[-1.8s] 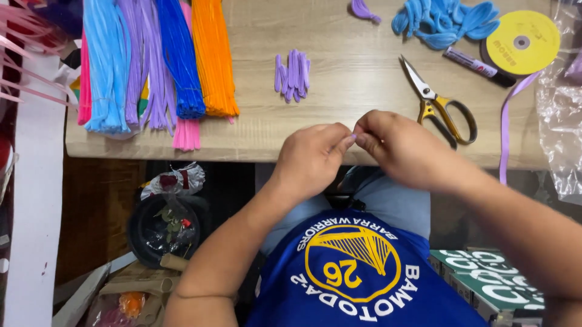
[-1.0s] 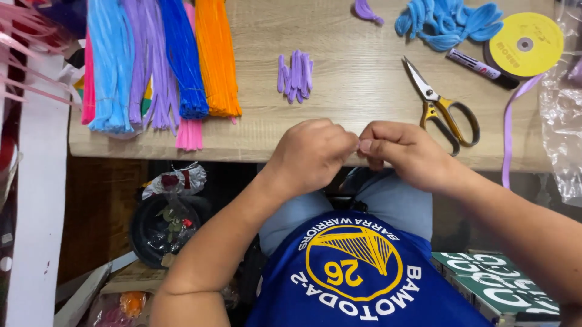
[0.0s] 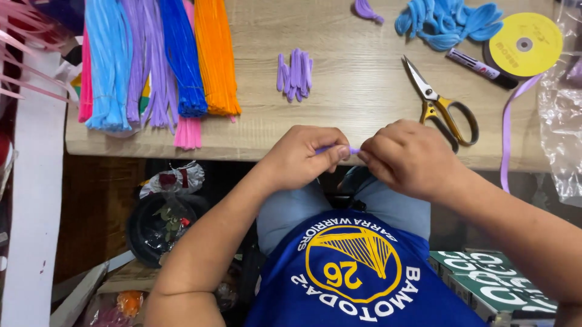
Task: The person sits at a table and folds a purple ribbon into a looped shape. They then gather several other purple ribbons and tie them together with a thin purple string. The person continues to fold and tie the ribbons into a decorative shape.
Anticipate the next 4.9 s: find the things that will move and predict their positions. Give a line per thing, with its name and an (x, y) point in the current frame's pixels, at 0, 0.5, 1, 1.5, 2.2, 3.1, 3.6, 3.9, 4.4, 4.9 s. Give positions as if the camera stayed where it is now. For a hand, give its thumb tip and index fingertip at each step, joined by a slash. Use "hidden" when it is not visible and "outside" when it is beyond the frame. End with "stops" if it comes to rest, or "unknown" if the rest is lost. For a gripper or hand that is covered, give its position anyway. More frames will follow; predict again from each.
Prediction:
purple pipe-cleaner petal: (347, 150) (344, 146) (347, 143) (338, 133) (339, 139) (359, 126) (349, 122) (360, 74) (378, 11) (378, 11)
left hand: (345, 149)/(348, 159) (340, 145)/(342, 155) (337, 144)/(329, 143) (343, 141)/(342, 128) (314, 89)/(322, 64) (353, 129)/(351, 120) (343, 123)/(341, 107) (340, 120)/(320, 93) (294, 103)/(284, 86) (314, 92)/(293, 69)
right hand: (360, 155)/(365, 148) (358, 151)/(361, 143) (346, 157)/(348, 141) (346, 142)/(341, 143) (342, 150)/(343, 167) (355, 135)/(355, 128) (351, 136)/(350, 134) (360, 94)/(358, 104) (371, 72)/(366, 64) (360, 87)/(357, 80)

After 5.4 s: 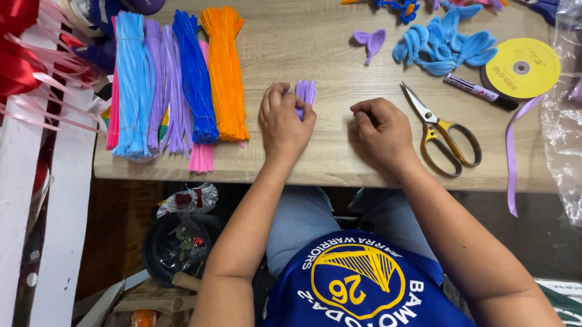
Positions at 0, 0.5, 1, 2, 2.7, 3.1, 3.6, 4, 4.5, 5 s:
bunch of folded purple pipe cleaners: hidden (292, 104) (299, 101) (327, 125) (334, 130) (333, 128) (331, 130) (327, 121) (335, 124) (332, 128)
left hand: (309, 109)/(299, 112) (299, 105)/(293, 105) (295, 109)/(290, 105) (303, 124)/(301, 113) (319, 130)/(323, 131) (318, 130)/(319, 128) (317, 138)/(319, 128) (305, 135)/(303, 129) (321, 136)/(319, 132) (324, 138)/(323, 133)
right hand: (358, 114)/(353, 108) (359, 115)/(355, 109) (359, 115)/(354, 109) (353, 116)/(358, 110) (339, 128)/(342, 119) (341, 125)/(343, 118) (338, 126)/(341, 118) (344, 123)/(348, 112) (339, 129)/(338, 118) (350, 127)/(348, 119)

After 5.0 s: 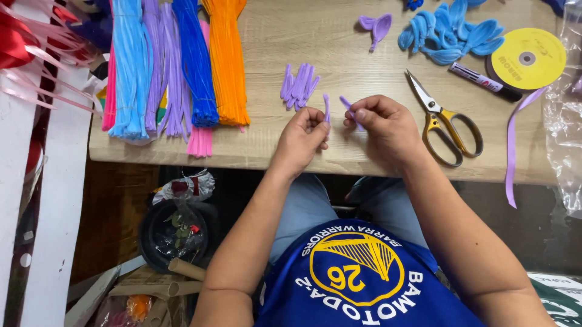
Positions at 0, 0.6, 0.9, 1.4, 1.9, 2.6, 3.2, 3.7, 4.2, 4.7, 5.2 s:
bunch of folded purple pipe cleaners: (335, 114) (334, 124) (332, 125) (329, 124) (325, 116) (329, 116) (276, 119) (278, 119) (278, 118) (277, 117) (315, 113)
single folded purple pipe cleaner: hidden hidden hidden hidden hidden hidden hidden hidden (306, 76) (300, 52) (325, 119)
left hand: (326, 124)/(325, 120) (331, 125)/(334, 116) (327, 122)/(332, 116) (331, 122)/(332, 118) (325, 115)/(324, 112) (330, 128)/(332, 119) (276, 126)/(280, 123) (279, 125)/(283, 124) (279, 124)/(283, 123) (278, 123)/(282, 120) (315, 117)/(315, 114)
right hand: (353, 114)/(351, 105) (344, 121)/(350, 113) (346, 121)/(351, 116) (342, 131)/(344, 125) (333, 133)/(332, 128) (335, 149)/(336, 160) (313, 124)/(315, 119) (301, 78)/(290, 71) (302, 74)/(300, 70) (306, 58)/(306, 56) (327, 120)/(327, 120)

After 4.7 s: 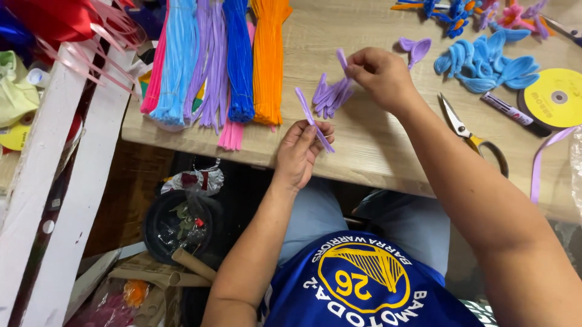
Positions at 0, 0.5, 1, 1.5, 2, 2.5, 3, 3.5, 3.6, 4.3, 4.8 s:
bunch of folded purple pipe cleaners: (313, 122) (352, 123) (352, 125) (356, 128) (357, 137) (360, 141) (360, 141) (361, 143) (359, 143) (357, 139) (357, 134)
single folded purple pipe cleaner: (344, 64) (359, 129) (360, 130) (362, 135) (364, 149) (381, 131) (378, 133) (370, 149) (370, 149) (363, 146) (363, 143)
left hand: (313, 128)/(317, 125) (352, 126)/(352, 124) (352, 129)/(353, 127) (357, 132)/(359, 131) (358, 140)/(360, 141) (358, 147)/(362, 146) (362, 148)/(365, 148) (365, 149)/(365, 149) (365, 148)/(365, 150) (361, 143)/(361, 144) (357, 136)/(356, 135)
right hand: (349, 69)/(349, 68) (361, 131)/(361, 131) (366, 137)/(364, 138) (366, 143)/(365, 139) (371, 137)/(368, 137) (401, 119)/(403, 122) (390, 123)/(392, 124) (369, 137)/(368, 127) (368, 138)/(366, 129) (366, 141)/(365, 134) (365, 148)/(360, 141)

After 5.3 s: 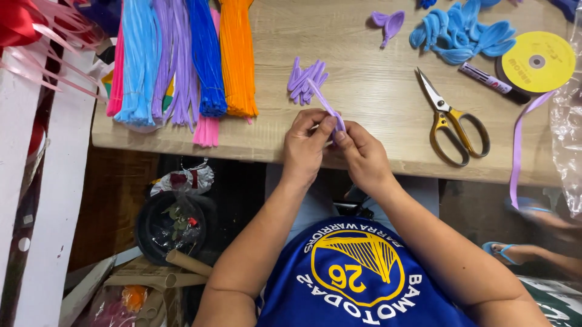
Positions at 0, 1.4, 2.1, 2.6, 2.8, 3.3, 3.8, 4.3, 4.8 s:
bunch of folded purple pipe cleaners: (333, 114) (335, 114) (350, 136) (350, 158) (345, 166) (353, 134) (358, 136) (364, 148) (364, 155)
single folded purple pipe cleaner: (340, 123) (342, 128) (364, 118) (363, 146) (354, 148) (353, 134) (358, 136) (364, 148) (364, 155)
left hand: (331, 116)/(332, 118) (340, 120)/(342, 115) (353, 141)/(352, 140) (351, 158)/(351, 158) (352, 162)/(350, 166) (352, 141)/(349, 137) (358, 145)/(355, 142) (366, 132)/(368, 115) (360, 145)/(363, 143)
right hand: (336, 131)/(327, 128) (341, 137)/(337, 153) (345, 129)/(353, 129) (357, 147)/(352, 143) (357, 157)/(353, 146) (358, 139)/(360, 136) (364, 139)/(365, 140) (370, 146)/(375, 139) (371, 145)/(374, 143)

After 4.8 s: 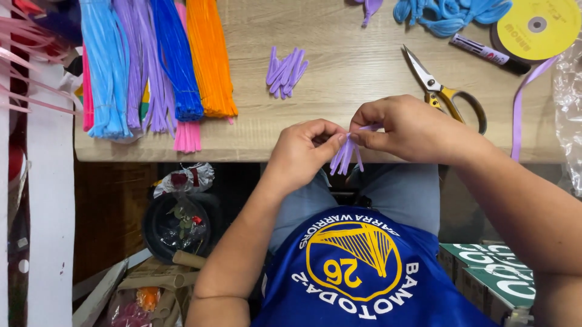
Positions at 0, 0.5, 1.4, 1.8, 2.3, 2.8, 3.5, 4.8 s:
bunch of folded purple pipe cleaners: (347, 150) (347, 139) (349, 130) (345, 126) (348, 123) (348, 127) (342, 132) (336, 143)
single folded purple pipe cleaner: (347, 150) (347, 139) (349, 130) (345, 126) (348, 123) (348, 127) (342, 132) (336, 143)
left hand: (342, 139)/(345, 137) (343, 130)/(343, 128) (340, 120)/(337, 118) (337, 119)/(333, 115) (356, 112)/(372, 115) (353, 111)/(369, 124) (348, 116)/(365, 129) (357, 152)/(375, 127)
right hand: (353, 139)/(357, 135) (357, 126)/(355, 123) (352, 137)/(342, 139) (349, 134)/(342, 138) (355, 136)/(352, 141) (349, 131)/(343, 150) (337, 149)/(336, 170) (337, 158)/(333, 173)

